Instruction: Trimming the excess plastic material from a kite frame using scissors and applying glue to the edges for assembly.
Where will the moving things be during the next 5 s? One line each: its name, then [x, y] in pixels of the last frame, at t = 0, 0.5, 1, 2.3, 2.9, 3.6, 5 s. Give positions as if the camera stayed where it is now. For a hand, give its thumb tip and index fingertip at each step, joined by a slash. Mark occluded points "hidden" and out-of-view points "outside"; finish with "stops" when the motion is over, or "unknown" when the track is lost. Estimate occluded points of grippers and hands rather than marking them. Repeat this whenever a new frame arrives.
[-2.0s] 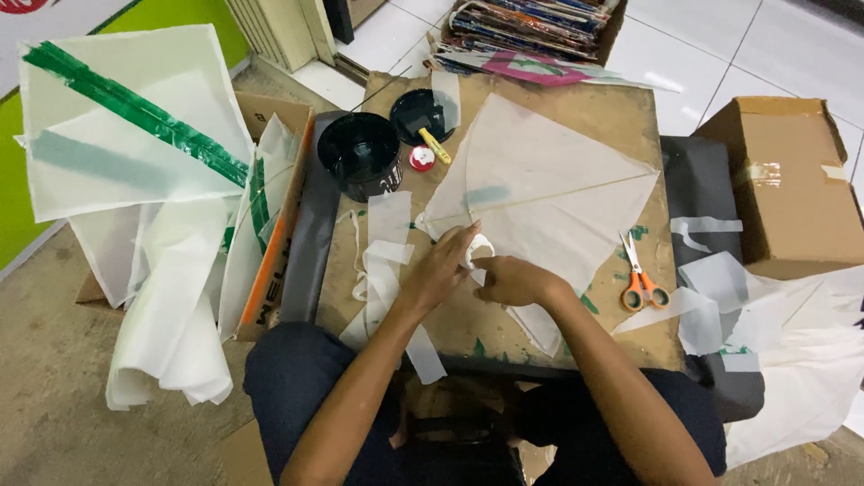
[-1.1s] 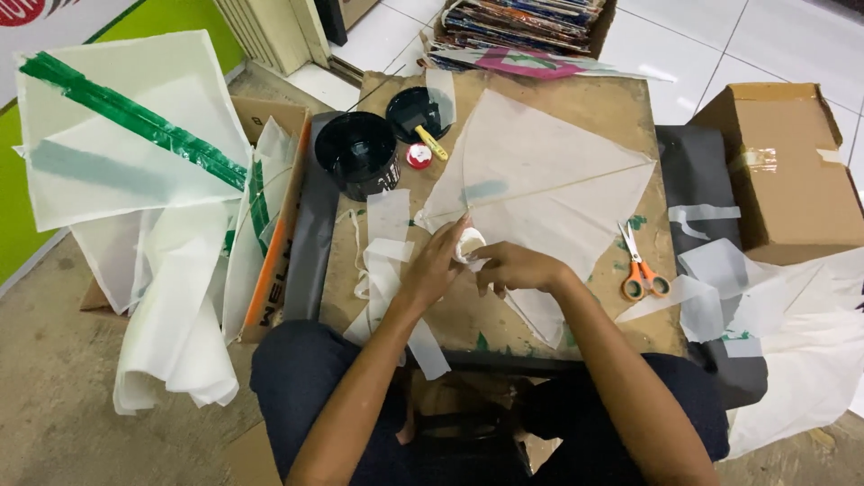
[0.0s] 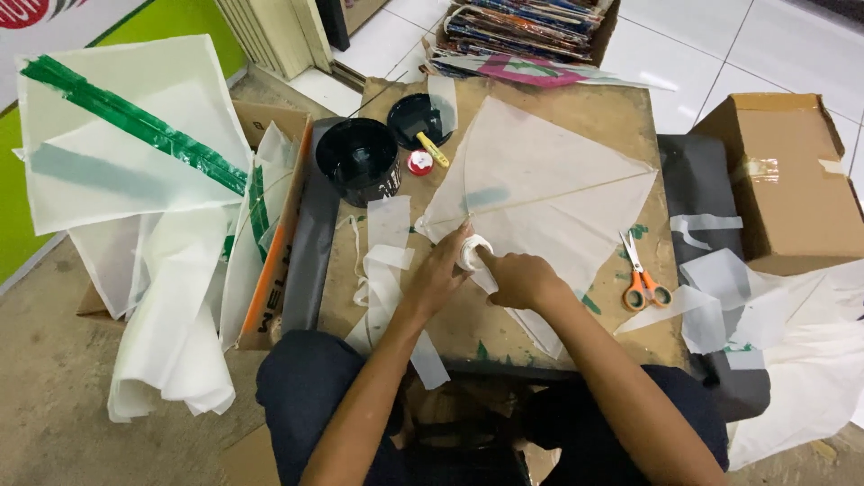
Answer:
left hand: [473, 271]/[469, 221] [475, 273]/[488, 231] [473, 272]/[488, 232] [474, 269]/[482, 228] [471, 267]/[464, 221] [468, 264]/[452, 217] [462, 267]/[453, 220]
right hand: [489, 306]/[479, 254] [493, 299]/[489, 273] [496, 308]/[486, 277] [493, 313]/[481, 274] [501, 302]/[489, 260] [486, 283]/[473, 249] [491, 283]/[471, 261]

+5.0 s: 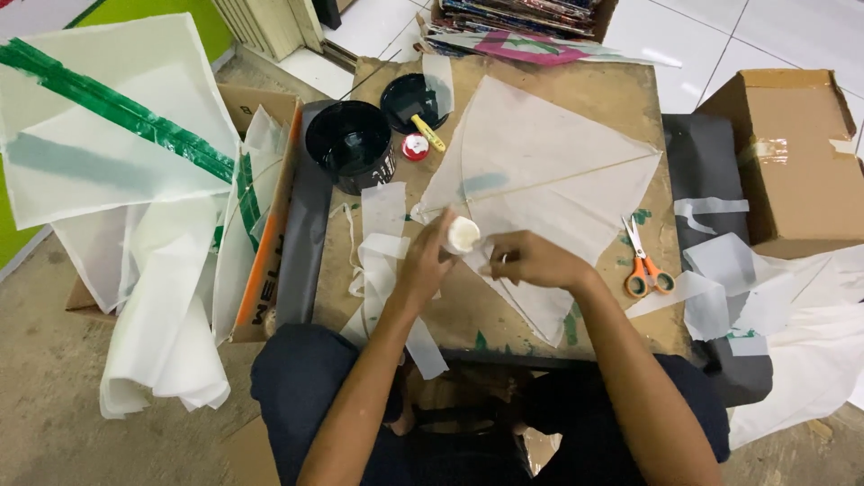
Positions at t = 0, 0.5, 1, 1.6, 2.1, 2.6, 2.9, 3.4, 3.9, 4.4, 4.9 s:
small white glue jar: [460, 235] [387, 219] stops
white plastic kite with bamboo frame: [539, 186] [543, 193] [551, 191] [541, 188] [545, 187] [546, 189] [545, 185] [548, 185] [581, 206] [576, 219] [571, 216]
orange-handled scissors: [643, 263] [643, 263] [643, 263] [643, 263] [643, 263] [674, 288] [700, 268] stops
left hand: [460, 255]/[450, 206] [411, 226]/[358, 186] [451, 235]/[458, 220] [458, 252]/[464, 233] [463, 253]/[467, 236] [535, 267]/[545, 252] [571, 271]/[576, 251] [488, 253]/[490, 230] [469, 247]/[471, 221] [450, 241]/[454, 218] [441, 220]/[444, 196]
right hand: [490, 273]/[470, 249] [492, 242]/[487, 224] [514, 211]/[517, 189] [513, 224]/[538, 186] [612, 239]/[641, 189] [604, 263]/[619, 215] [631, 283]/[653, 238] [545, 255]/[552, 210] [513, 267]/[539, 224] [506, 251]/[502, 214] [457, 228]/[463, 188]

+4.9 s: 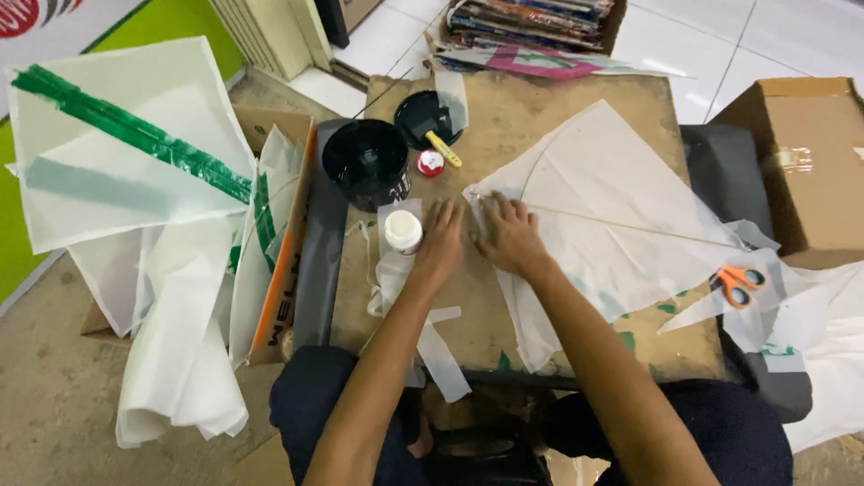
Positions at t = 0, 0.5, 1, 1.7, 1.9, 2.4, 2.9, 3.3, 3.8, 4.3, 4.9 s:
left hand: [458, 232]/[461, 207] [461, 236]/[448, 190] [461, 232]/[442, 190] [465, 241]/[451, 195] [467, 239]/[450, 196] [459, 211]/[464, 191] [463, 202]/[465, 189] [458, 197]/[458, 173] [458, 224]/[471, 201] [400, 209]/[417, 183] [419, 246]/[404, 207]
right hand: [476, 239]/[480, 199] [458, 234]/[468, 193] [459, 227]/[465, 181] [466, 239]/[470, 189] [467, 236]/[471, 186] [475, 249]/[475, 200] [476, 278]/[481, 225] [481, 282]/[485, 229] [489, 271]/[497, 221] [470, 233]/[462, 188] [435, 257]/[417, 225]

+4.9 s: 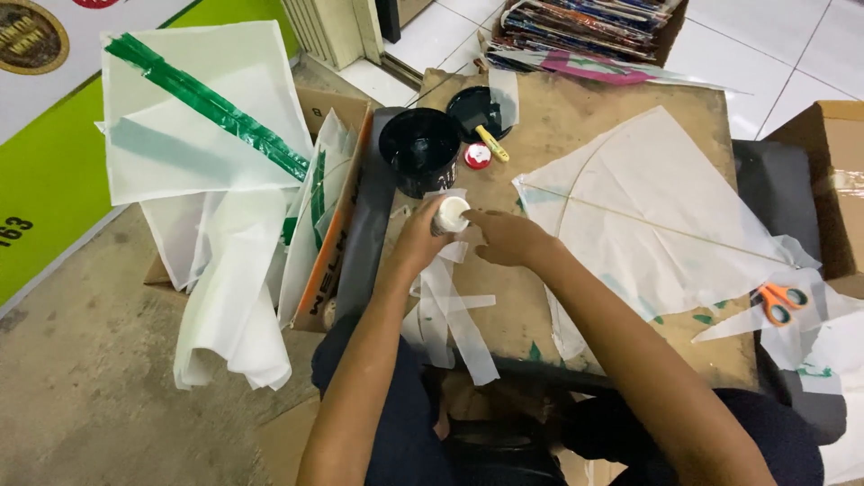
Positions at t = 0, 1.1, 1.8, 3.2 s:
small white glue jar: [451, 216] [476, 226] [474, 225] [449, 214]
left hand: [461, 235]/[449, 197] [467, 246]/[473, 202] [469, 241]/[470, 197] [497, 231]/[524, 214]
right hand: [475, 248]/[461, 215] [493, 262]/[479, 242] [498, 265]/[481, 238] [551, 262]/[543, 224]

